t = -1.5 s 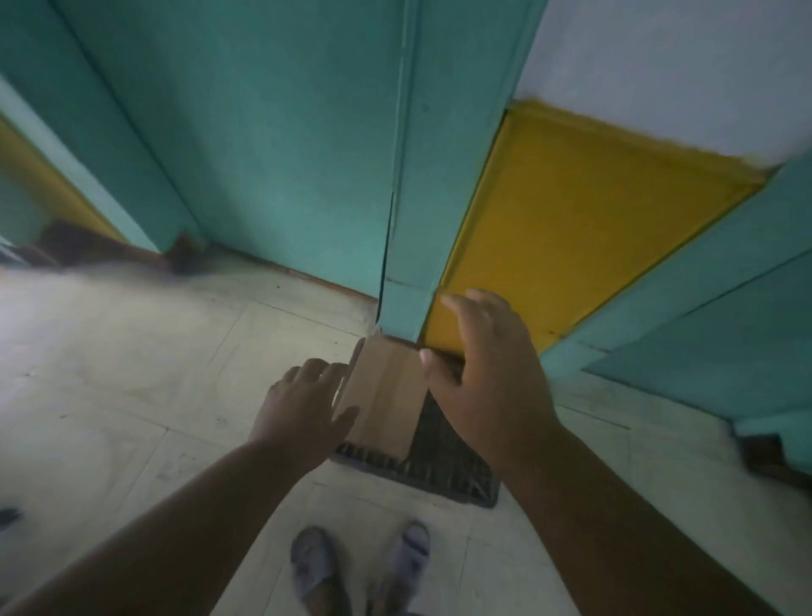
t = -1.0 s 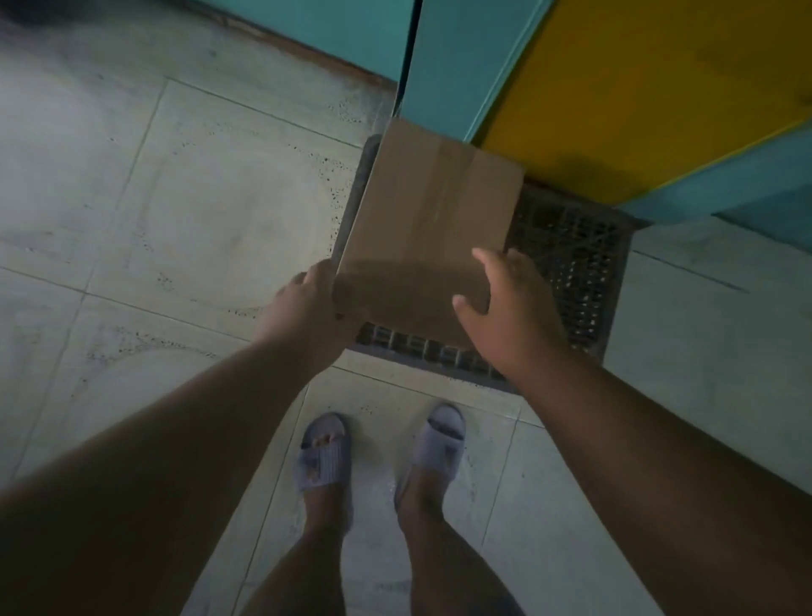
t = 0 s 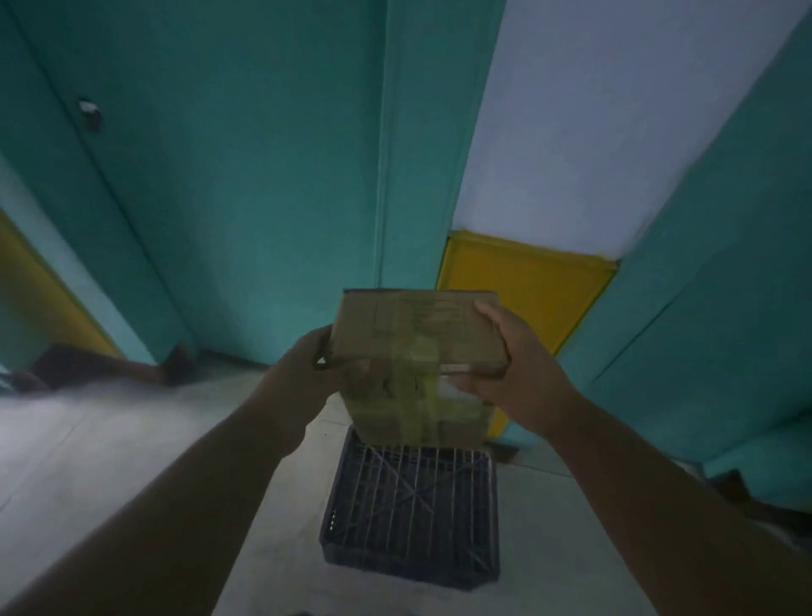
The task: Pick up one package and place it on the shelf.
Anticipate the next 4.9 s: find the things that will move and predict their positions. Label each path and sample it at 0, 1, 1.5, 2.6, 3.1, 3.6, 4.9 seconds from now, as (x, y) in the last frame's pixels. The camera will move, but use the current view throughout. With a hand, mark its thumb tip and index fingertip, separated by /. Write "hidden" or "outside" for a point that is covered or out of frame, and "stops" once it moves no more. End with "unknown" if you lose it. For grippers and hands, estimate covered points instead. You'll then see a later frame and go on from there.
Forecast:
brown box with yellow tape: (416, 366) (766, 575) outside hidden hidden outside outside
left hand: (363, 372)/(363, 339) (708, 557)/(706, 433) outside unknown
right hand: (449, 384)/(473, 302) outside outside unknown

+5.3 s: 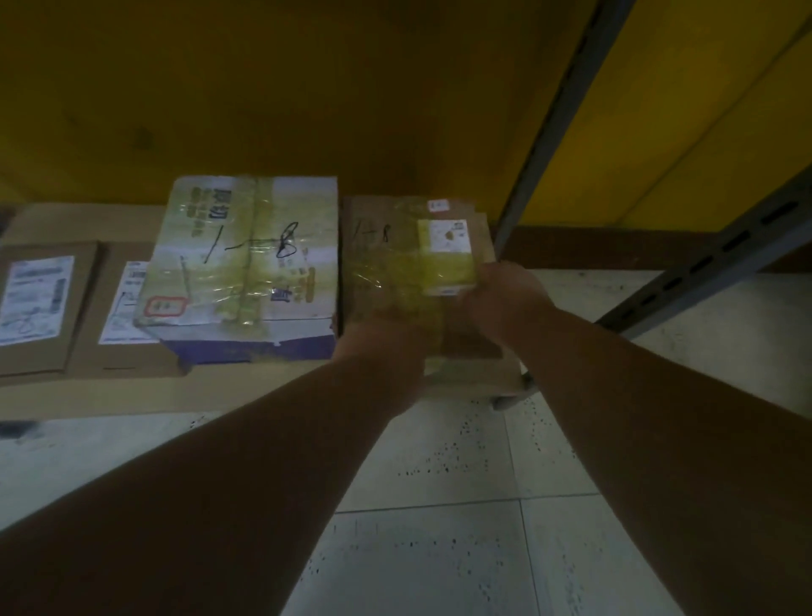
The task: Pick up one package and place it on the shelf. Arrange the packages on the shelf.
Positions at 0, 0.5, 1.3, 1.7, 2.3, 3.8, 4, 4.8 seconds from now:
brown box with yellow tape: (416, 273) (417, 281) (444, 262) (444, 262) (444, 262) hidden hidden hidden
left hand: (416, 358)/(415, 342) (370, 402)/(377, 357) unknown
right hand: (465, 292)/(472, 286) (438, 355)/(442, 312) unknown

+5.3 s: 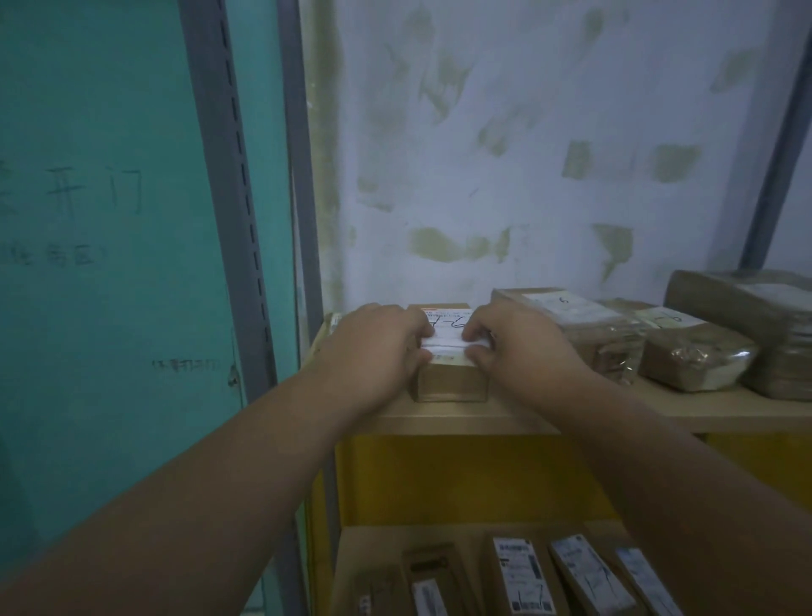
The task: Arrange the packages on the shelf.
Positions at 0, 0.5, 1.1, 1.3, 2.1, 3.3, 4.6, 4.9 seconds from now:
medium taped brown box with black print: (577, 330) (577, 330) (595, 348) (585, 347) (556, 346) stops
rounded tape-wrapped parcel: (685, 345) (685, 345) (685, 345) (685, 345) (686, 343) (652, 344) (660, 350) (660, 350)
large taped brown box with white labels: (755, 328) (755, 328) (755, 328) (755, 328) (755, 328) (755, 328) (780, 334) (773, 334)
left hand: (431, 345)/(431, 323) (509, 337)/(506, 303) (544, 340)/(545, 311) (544, 341)/(542, 311) (724, 380)/(710, 362) (657, 363)/(652, 348) (807, 338)/(794, 303) outside
right hand: (468, 342)/(463, 333) (580, 330)/(575, 303) (589, 339)/(589, 321) (585, 339)/(585, 321) (751, 347)/(732, 323) (703, 368)/(694, 351) outside outside

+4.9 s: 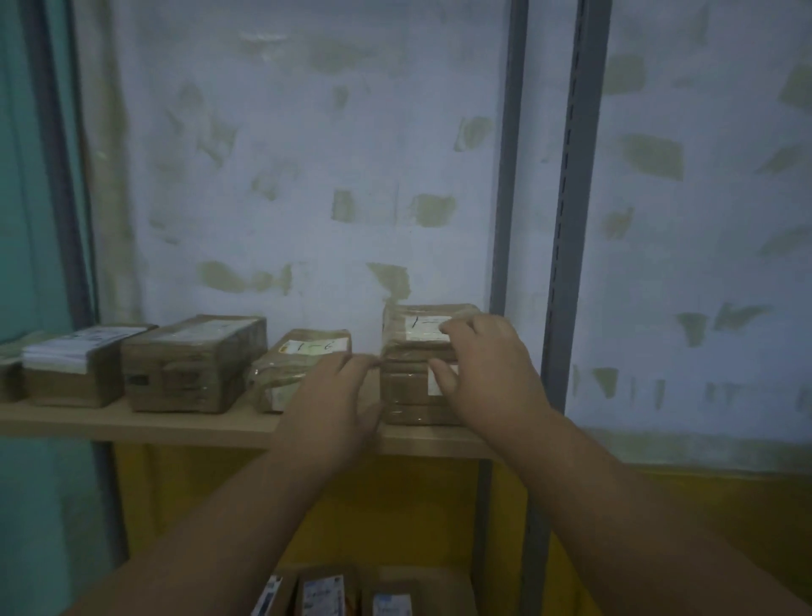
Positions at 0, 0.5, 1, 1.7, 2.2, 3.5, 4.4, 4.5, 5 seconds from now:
brown box with black-and-white shipping label: (270, 594) (270, 594) (270, 594) (270, 594) (270, 594) (270, 594) outside stops
brown box with orange marking and label: (325, 594) (325, 594) (325, 594) (325, 594) (325, 594) (325, 594) (325, 594) (325, 594) outside
left hand: (385, 403)/(382, 360) outside outside outside outside outside outside outside outside
right hand: (430, 355)/(439, 327) outside outside/(26, 572) outside/(99, 614) outside/(106, 612) outside outside/(254, 599) outside/(252, 599) outside

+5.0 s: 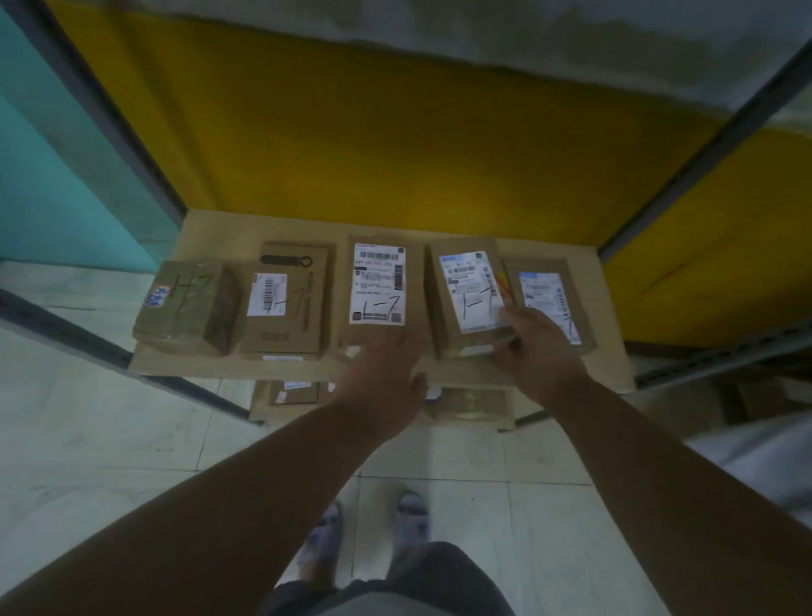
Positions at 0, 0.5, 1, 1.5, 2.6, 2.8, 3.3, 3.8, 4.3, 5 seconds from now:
brown box with blue-white label: (549, 305) (549, 305) (548, 310) (576, 313) (578, 315) (578, 315) (578, 315) hidden hidden hidden
flat brown mailer with red sticker: (296, 391) (296, 391) (296, 391) (296, 391) (296, 391) (296, 391) (296, 391) (296, 391) (293, 374) (286, 371)
left hand: (422, 371)/(427, 340) (468, 376)/(460, 335) (548, 378)/(549, 340) (558, 371)/(554, 349) (428, 429)/(425, 396) (378, 481)/(371, 443) (221, 485)/(223, 448) (278, 442)/(276, 422) (294, 399)/(301, 385) (311, 406)/(317, 394)
right hand: (496, 347)/(499, 316) (516, 356)/(507, 337) (565, 343)/(565, 326) (587, 339)/(587, 321) (501, 364)/(500, 322) (451, 419)/(448, 358) (251, 478)/(264, 434) (302, 417)/(307, 396) (319, 389)/(322, 372) (328, 401)/(334, 385)

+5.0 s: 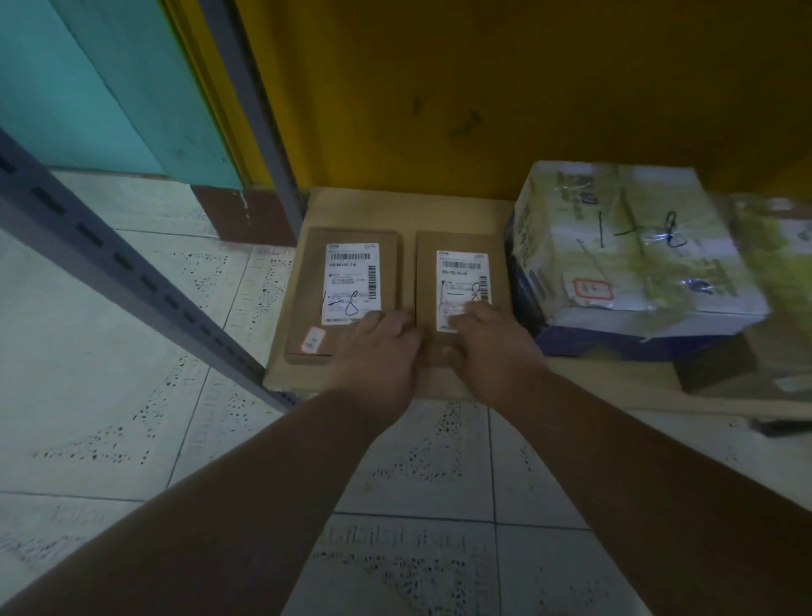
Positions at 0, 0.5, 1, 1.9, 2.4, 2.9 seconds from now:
brown box with yellow tape: (765, 298) (765, 298) (765, 298) (758, 294) (740, 283) (755, 284)
white and blue box with yellow tape: (631, 258) (631, 258) (617, 259) (661, 286) stops
left hand: (410, 353)/(420, 330) (500, 338)/(503, 290) (565, 302)/(576, 272) (758, 429)/(767, 391) outside outside
right hand: (445, 346)/(451, 316) (565, 302)/(564, 287) (682, 313)/(681, 280) outside outside outside

